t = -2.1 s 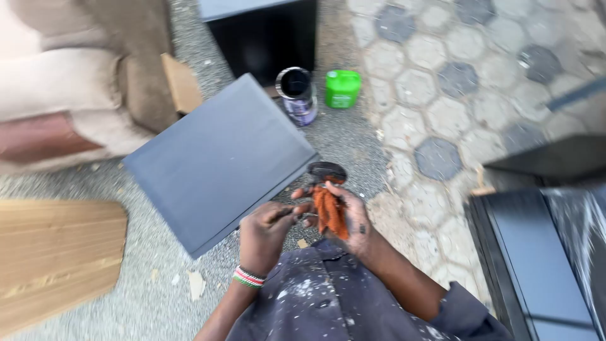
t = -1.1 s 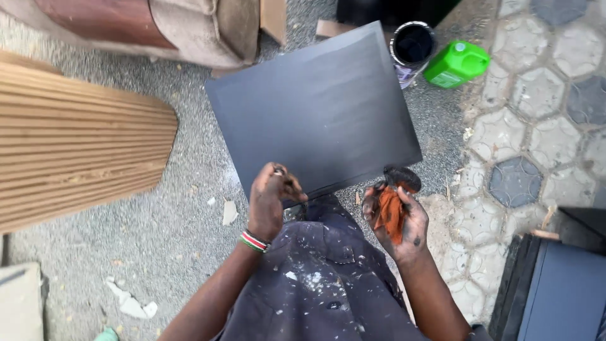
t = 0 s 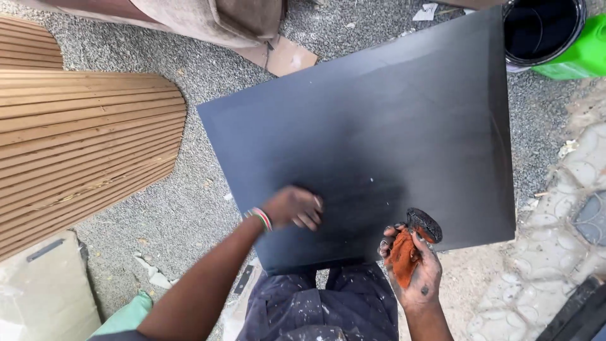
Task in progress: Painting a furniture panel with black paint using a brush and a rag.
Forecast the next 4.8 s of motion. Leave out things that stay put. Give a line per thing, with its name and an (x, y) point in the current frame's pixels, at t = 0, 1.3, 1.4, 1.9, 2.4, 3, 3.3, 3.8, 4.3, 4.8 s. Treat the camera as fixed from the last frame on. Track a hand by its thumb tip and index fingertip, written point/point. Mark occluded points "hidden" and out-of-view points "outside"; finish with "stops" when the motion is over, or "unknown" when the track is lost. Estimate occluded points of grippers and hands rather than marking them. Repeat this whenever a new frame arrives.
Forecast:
orange rag pad with black paint-soaked tip: (411, 244) (374, 150) (378, 151) (379, 151) (378, 151) (375, 148) (374, 147) (372, 149) (333, 207) (323, 218)
left hand: (318, 202)/(321, 212) (328, 116)/(308, 80) (349, 105)/(343, 67) (358, 105)/(356, 61) (301, 116)/(257, 89) (324, 125)/(305, 88) (329, 148)/(316, 112) (307, 143)/(279, 110) (302, 217)/(279, 197) (340, 212)/(334, 204)
right hand: (415, 235)/(401, 229) (360, 141)/(356, 137) (362, 141)/(359, 136) (366, 143)/(362, 136) (362, 146)/(355, 142) (355, 143)/(355, 141) (352, 140)/(356, 138) (349, 141)/(352, 142) (316, 212)/(328, 200) (395, 164)/(424, 155)

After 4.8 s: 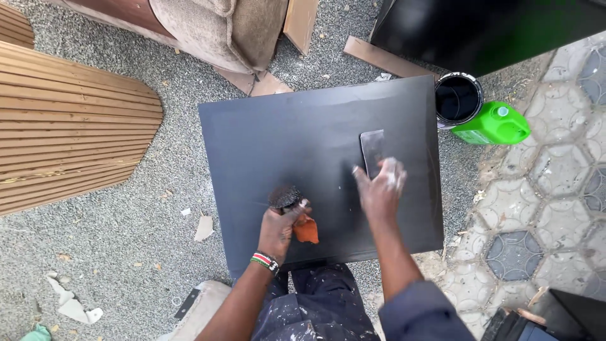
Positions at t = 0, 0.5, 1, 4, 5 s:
orange rag pad with black paint-soaked tip: (294, 210) (287, 198) (268, 166) (190, 139) (226, 187)
grey sandpaper sheet: (373, 152) (363, 153) (304, 159) (397, 109) (423, 167)
left hand: (309, 204)/(304, 199) (305, 196)/(301, 192) (283, 164)/(278, 159) (185, 130)/(209, 137) (219, 174)/(240, 177)
right hand: (356, 170)/(377, 165) (383, 160)/(385, 161) (325, 169)/(317, 161) (369, 108)/(380, 94) (386, 164)/(407, 160)

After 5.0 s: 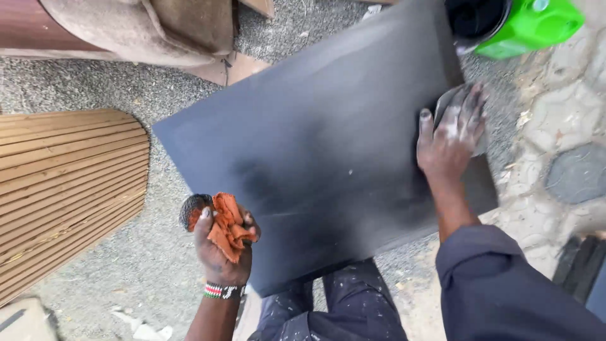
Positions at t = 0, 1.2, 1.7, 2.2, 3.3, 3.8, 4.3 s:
orange rag pad with black paint-soaked tip: (218, 223) (268, 264) (296, 240) (192, 290) (243, 271) (300, 219) (189, 276)
grey sandpaper sheet: (461, 119) (289, 211) (437, 189) (450, 194) (459, 135) (464, 147) (259, 237)
left hand: (204, 210)/(231, 205) (260, 259)/(280, 246) (287, 226)/(313, 232) (184, 282)/(211, 267) (239, 269)/(260, 255) (294, 208)/(309, 199) (181, 272)/(192, 257)
right hand: (409, 126)/(435, 114) (303, 213)/(298, 202) (399, 188)/(429, 183) (408, 193)/(445, 176) (423, 143)/(450, 128) (418, 145)/(460, 119) (251, 272)/(230, 250)

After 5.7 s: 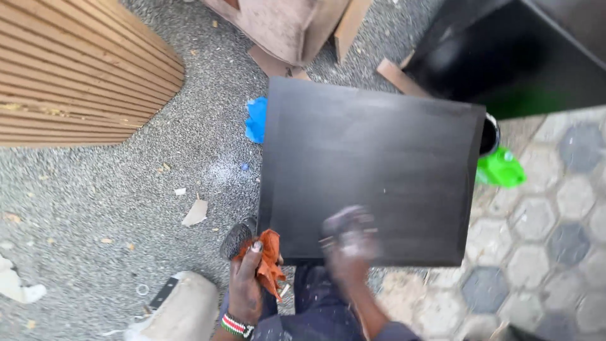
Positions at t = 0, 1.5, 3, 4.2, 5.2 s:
orange rag pad with black paint-soaked tip: (258, 253) (423, 298) (565, 229) (598, 185) (456, 133)
grey sandpaper sheet: (348, 230) (486, 267) (575, 189) outside hidden
left hand: (257, 244)/(274, 246) (434, 292)/(427, 288) (588, 227)/(569, 220) (600, 198)/(597, 204) (480, 171)/(455, 165)
right hand: (336, 243)/(353, 225) (470, 268)/(471, 269) (557, 186)/(549, 176) outside/(583, 172) (461, 134)/(452, 133)

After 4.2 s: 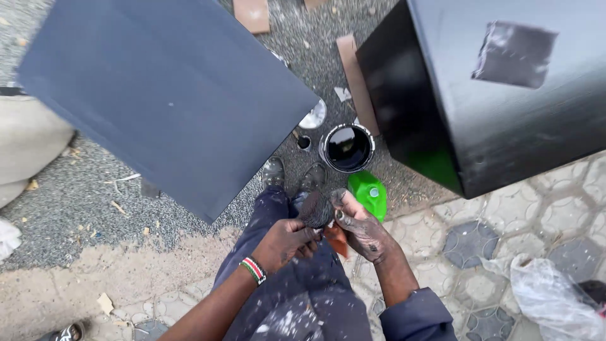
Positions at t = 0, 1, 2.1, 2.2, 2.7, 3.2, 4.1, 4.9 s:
orange rag pad with black paint-soaked tip: (322, 218) (349, 141) (345, 147) (337, 148) (336, 153) (345, 156) (339, 156) (337, 154)
left hand: (321, 232)/(320, 238) (315, 174)/(310, 158) (317, 147)/(322, 149) (316, 148)/(322, 148) (314, 150)/(321, 151) (310, 152)/(321, 155) (306, 151)/(319, 153) (306, 145)/(314, 150)
right hand: (329, 215)/(319, 198) (352, 144)/(347, 139) (343, 147)/(343, 147) (338, 149)/(342, 148) (338, 153)/(335, 150) (345, 155)/(348, 151) (342, 159)/(339, 157) (338, 156)/(337, 153)

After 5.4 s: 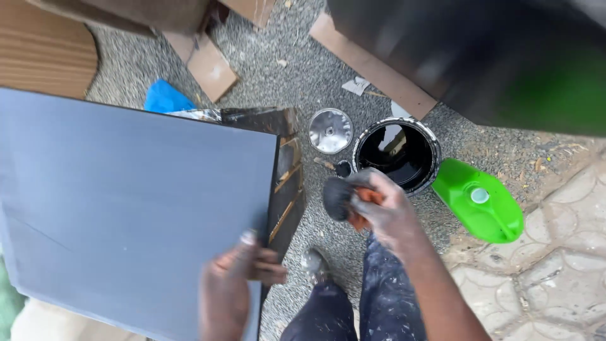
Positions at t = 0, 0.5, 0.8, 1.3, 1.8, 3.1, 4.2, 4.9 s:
orange rag pad with black paint-soaked tip: (347, 200) (271, 335) (279, 261) (282, 202) outside (302, 168) outside (285, 266)
left hand: (258, 234)/(281, 258) (218, 221)/(201, 281) (221, 226)/(209, 283) (222, 250)/(198, 286) (212, 234)/(196, 276) (221, 211)/(206, 267) (204, 228)/(190, 269) (213, 217)/(200, 273)
right hand: (353, 200)/(348, 186) (275, 332)/(272, 320) (285, 264)/(280, 252) (282, 198)/(295, 204) outside (298, 163)/(294, 154) outside (274, 256)/(273, 244)

